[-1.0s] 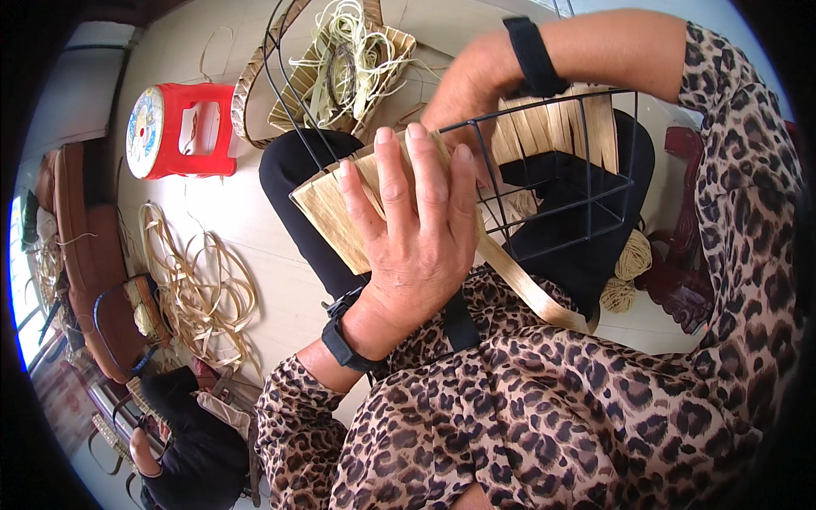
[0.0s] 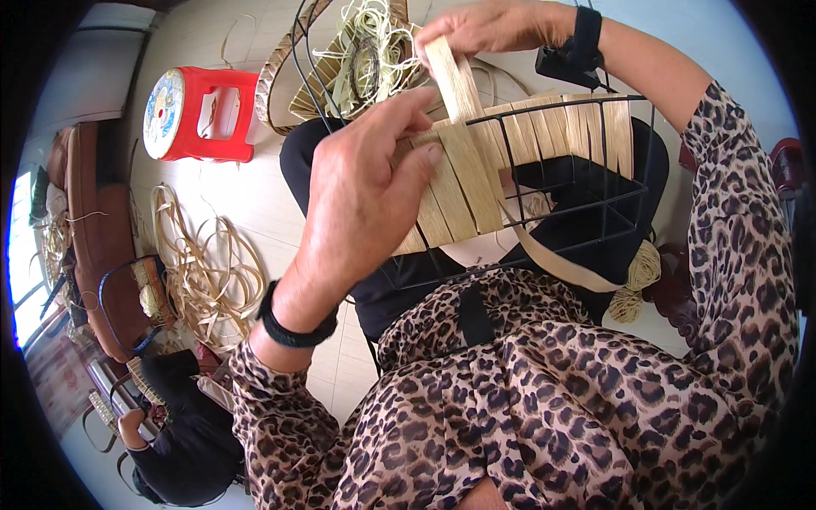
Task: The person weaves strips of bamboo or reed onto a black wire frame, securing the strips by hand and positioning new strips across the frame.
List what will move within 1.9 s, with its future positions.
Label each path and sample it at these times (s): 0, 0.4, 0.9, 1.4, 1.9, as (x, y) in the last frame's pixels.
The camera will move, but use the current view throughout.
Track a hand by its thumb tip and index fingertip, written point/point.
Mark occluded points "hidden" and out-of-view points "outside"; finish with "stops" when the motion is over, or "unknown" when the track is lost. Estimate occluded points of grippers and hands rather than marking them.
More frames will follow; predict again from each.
black wire basket frame with woven strips: (491, 185) (480, 177) (473, 173) (476, 165) (464, 165)
long flat tan weaving strip: (459, 92) (452, 67) (449, 56) (445, 42) (425, 30)
left hand: (445, 146)/(437, 78) (452, 107)/(441, 107) (461, 106)/(458, 114) (456, 79)/(459, 94) (435, 67)/(430, 68)
right hand: (444, 85)/(423, 84) outside/(400, 2) unknown

